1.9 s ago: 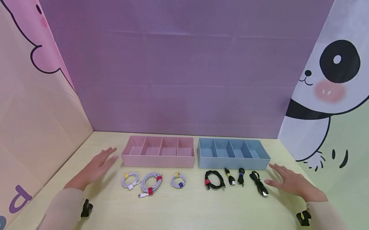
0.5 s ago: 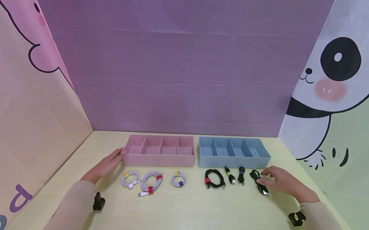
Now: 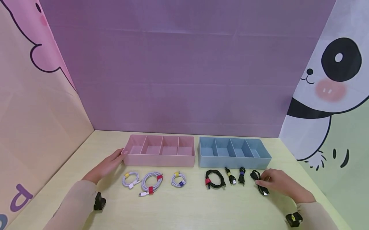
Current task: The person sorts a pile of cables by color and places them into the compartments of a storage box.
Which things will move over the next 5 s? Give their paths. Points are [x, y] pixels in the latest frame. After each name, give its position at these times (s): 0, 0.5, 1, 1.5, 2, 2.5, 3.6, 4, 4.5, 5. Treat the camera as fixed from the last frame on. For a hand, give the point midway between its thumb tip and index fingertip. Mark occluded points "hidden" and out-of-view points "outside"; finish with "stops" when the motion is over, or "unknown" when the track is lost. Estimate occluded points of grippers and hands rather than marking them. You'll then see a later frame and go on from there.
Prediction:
plain black bundled cable: [259, 182] [260, 182] [260, 181] [260, 179] [259, 175] [259, 172] [260, 159] [262, 153] [261, 149] [261, 146]
right hand: [251, 180] [251, 180] [251, 178] [250, 177] [250, 174] [250, 172] [252, 161] [254, 155] [253, 151] [253, 148]

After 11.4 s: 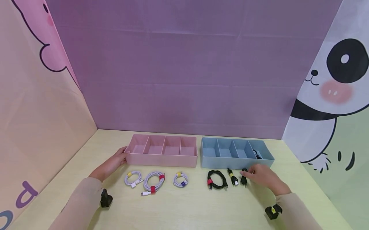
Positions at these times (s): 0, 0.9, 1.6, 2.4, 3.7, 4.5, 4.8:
black cable with blue tie: [244, 176] [244, 176] [245, 175] [244, 173] [245, 161] [246, 155] [246, 153]
right hand: [240, 174] [241, 175] [240, 174] [238, 171] [238, 162] [239, 156] [239, 154]

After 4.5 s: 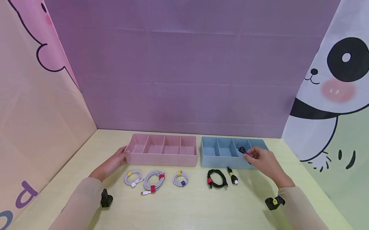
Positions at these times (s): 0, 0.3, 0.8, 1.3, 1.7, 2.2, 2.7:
black cable with blue tie: [246, 155] [246, 152] [246, 150] [244, 148] stops
right hand: [239, 155] [238, 153] [239, 149] [238, 148] stops

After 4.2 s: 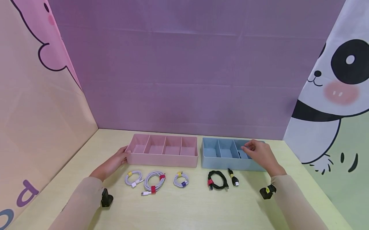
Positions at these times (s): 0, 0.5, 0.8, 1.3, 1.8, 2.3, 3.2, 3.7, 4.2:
right hand: [236, 148] [236, 149] [235, 150] [235, 154] [233, 158] [232, 163] [229, 171] [227, 173] [226, 176]

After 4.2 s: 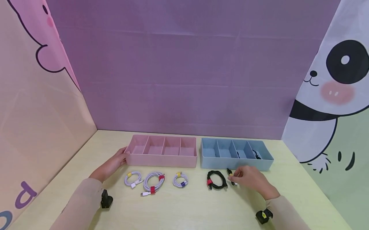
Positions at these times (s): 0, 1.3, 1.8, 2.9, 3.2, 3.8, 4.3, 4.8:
black cable with yellow tie: [232, 177] [232, 177] [233, 174] [233, 166] [233, 165] [232, 161] [232, 157] [231, 152]
right hand: [225, 176] [227, 176] [227, 174] [228, 168] [228, 166] [227, 162] [226, 157] [226, 153]

